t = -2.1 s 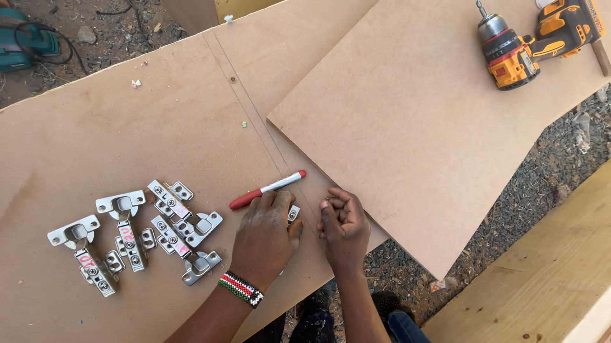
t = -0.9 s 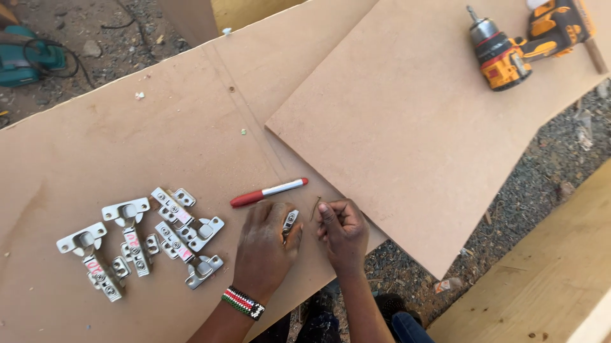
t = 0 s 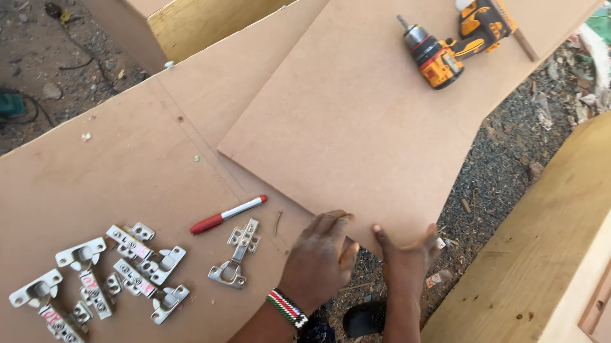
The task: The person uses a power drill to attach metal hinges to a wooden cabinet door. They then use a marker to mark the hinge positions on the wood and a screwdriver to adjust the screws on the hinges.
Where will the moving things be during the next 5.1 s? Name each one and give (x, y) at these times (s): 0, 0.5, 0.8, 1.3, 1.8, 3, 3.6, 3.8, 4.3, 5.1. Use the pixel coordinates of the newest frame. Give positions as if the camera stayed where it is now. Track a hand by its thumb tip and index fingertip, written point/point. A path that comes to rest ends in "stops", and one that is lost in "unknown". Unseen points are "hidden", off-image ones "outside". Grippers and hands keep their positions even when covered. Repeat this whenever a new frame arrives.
orange and black cordless drill: (456, 48) (456, 48) (456, 48) (456, 48) (435, 56) outside (590, 15) outside outside outside
large MDF door panel: (368, 114) (345, 89) (357, 95) stops
left hand: (355, 242)/(350, 214) (393, 210)/(380, 184) (421, 176)/(415, 157) (457, 83)/(450, 85) (450, 74)/(444, 70) outside outside outside outside outside
right hand: (377, 228)/(437, 227) (372, 225)/(395, 209) (426, 180)/(430, 170) (485, 89)/(481, 71) (433, 69)/(420, 47) outside (586, 31)/(578, 4) (565, 9)/outside (559, 2)/outside (551, 4)/outside

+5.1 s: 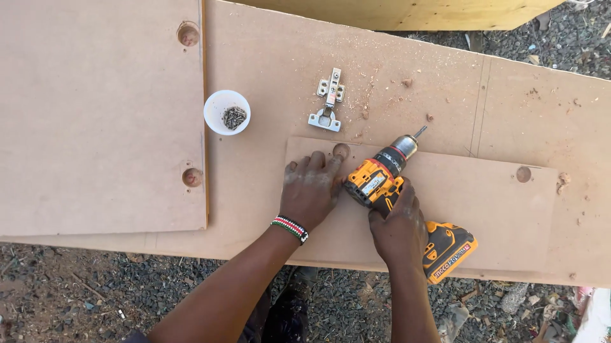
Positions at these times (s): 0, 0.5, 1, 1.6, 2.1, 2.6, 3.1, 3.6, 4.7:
orange and black cordless drill: (396, 205) (397, 204) (397, 205) (396, 204) (400, 262) outside outside (494, 317) (484, 291)
left hand: (344, 178)/(340, 157) (342, 177)/(340, 159) (342, 178)/(339, 160) (341, 182)/(338, 166) (345, 236)/(347, 219) (435, 314)/(431, 316) (442, 296)/(439, 293) (424, 269)/(413, 246) (414, 273)/(401, 261)
right hand: (374, 214)/(404, 182) (376, 211)/(406, 181) (372, 212)/(404, 182) (373, 213)/(408, 182) (382, 273)/(411, 245) outside outside (500, 338)/(497, 320) (481, 298)/(477, 294)

